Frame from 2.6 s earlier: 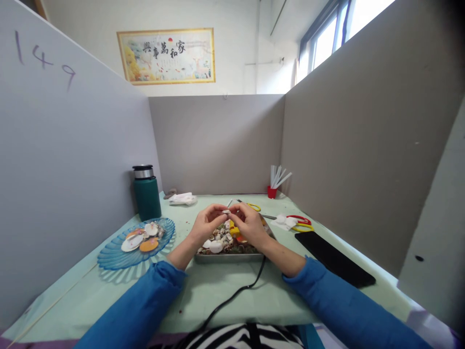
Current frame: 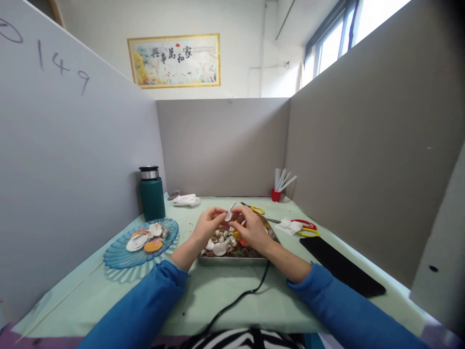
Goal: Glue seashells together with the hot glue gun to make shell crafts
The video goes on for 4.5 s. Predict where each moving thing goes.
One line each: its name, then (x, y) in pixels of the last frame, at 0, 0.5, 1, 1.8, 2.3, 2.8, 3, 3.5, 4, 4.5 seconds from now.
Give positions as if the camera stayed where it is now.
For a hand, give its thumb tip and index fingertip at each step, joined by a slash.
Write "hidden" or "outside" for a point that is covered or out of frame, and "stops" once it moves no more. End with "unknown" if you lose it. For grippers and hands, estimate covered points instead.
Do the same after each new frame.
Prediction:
right hand: (231, 222)/(231, 215) (232, 222)/(231, 216) (232, 222)/(229, 215) (234, 219)/(229, 211) (232, 220)/(229, 210) (236, 215)/(233, 215) (237, 214)/(234, 215) (235, 216)/(233, 216) stops

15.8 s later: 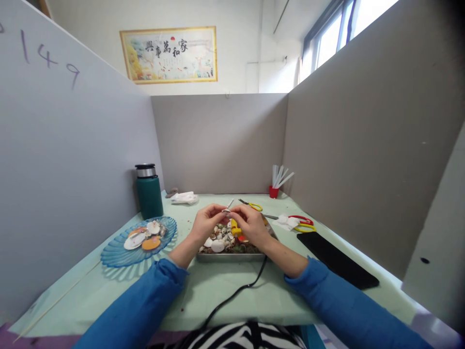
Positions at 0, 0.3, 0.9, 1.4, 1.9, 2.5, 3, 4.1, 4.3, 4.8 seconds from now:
small white seashell pair: (226, 212) (226, 212) (227, 213) (226, 213) (227, 213) (224, 212) (216, 209) (214, 206) stops
yellow hot glue gun: (236, 230) (236, 230) (236, 230) (236, 230) (236, 230) (236, 230) (240, 230) (235, 210) (233, 212) (232, 217)
left hand: (229, 213)/(227, 211) (229, 212)/(226, 211) (230, 213)/(227, 212) (228, 214)/(227, 212) (229, 212)/(229, 210) (225, 212)/(226, 205) (217, 209)/(215, 206) stops
right hand: (232, 214)/(230, 215) (232, 214)/(230, 216) (231, 215)/(230, 215) (231, 215)/(230, 216) (231, 215)/(231, 217) (230, 215)/(231, 216) (243, 242)/(246, 230) (234, 220)/(233, 217) (236, 221)/(235, 219) (237, 223)/(232, 219)

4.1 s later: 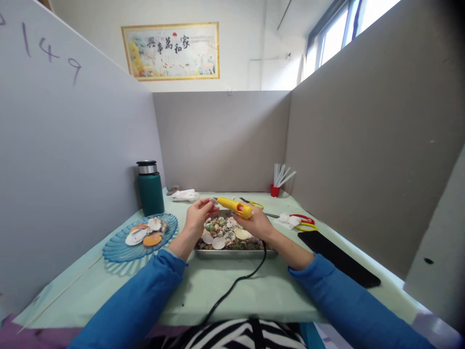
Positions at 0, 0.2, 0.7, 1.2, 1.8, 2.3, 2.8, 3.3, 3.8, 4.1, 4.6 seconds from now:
small white seashell pair: (214, 203) (213, 203) (214, 202) (213, 202) (214, 203) (212, 202) (213, 202) (208, 199) (217, 203) (226, 210) (227, 213)
yellow hot glue gun: (235, 207) (234, 209) (232, 213) (232, 214) (231, 215) (231, 216) (231, 216) (232, 214) (242, 228) (237, 230) (237, 230)
left hand: (215, 202)/(212, 200) (215, 201)/(213, 199) (217, 202)/(214, 200) (215, 201)/(212, 200) (217, 204)/(214, 202) (215, 201)/(214, 200) (217, 203)/(215, 202) (210, 199)/(207, 198) (219, 204)/(217, 203) (227, 212)/(227, 209) (229, 212)/(226, 210)
right hand: (235, 216)/(234, 214) (237, 218)/(236, 215) (237, 220)/(233, 215) (241, 221)/(234, 216) (239, 221)/(233, 214) (239, 221)/(233, 215) (238, 220)/(233, 214) (242, 219)/(237, 214) (245, 238)/(245, 226) (235, 211)/(232, 207) (230, 219)/(228, 213)

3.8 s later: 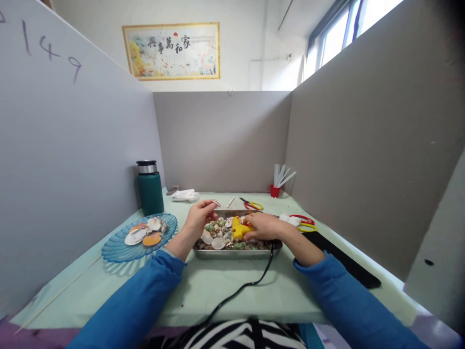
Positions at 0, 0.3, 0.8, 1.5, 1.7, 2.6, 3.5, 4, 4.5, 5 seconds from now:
small white seashell pair: (217, 204) (226, 210) (227, 213) (229, 211) (228, 213) (228, 215) (228, 218) (228, 219) (228, 215) (228, 210)
left hand: (219, 204)/(217, 203) (227, 212)/(227, 210) (228, 212)/(226, 210) (226, 212)/(224, 209) (228, 214)/(226, 212) (229, 215)/(227, 215) (231, 217)/(225, 218) (230, 219)/(225, 218) (231, 214)/(227, 211) (230, 213)/(227, 210)
right hand: (245, 239)/(244, 226) (235, 211)/(232, 207) (230, 219)/(227, 213) (235, 218)/(232, 208) (233, 220)/(230, 211) (233, 220)/(227, 213) (231, 223)/(229, 218) (230, 223)/(227, 219) (232, 219)/(226, 213) (233, 210)/(229, 207)

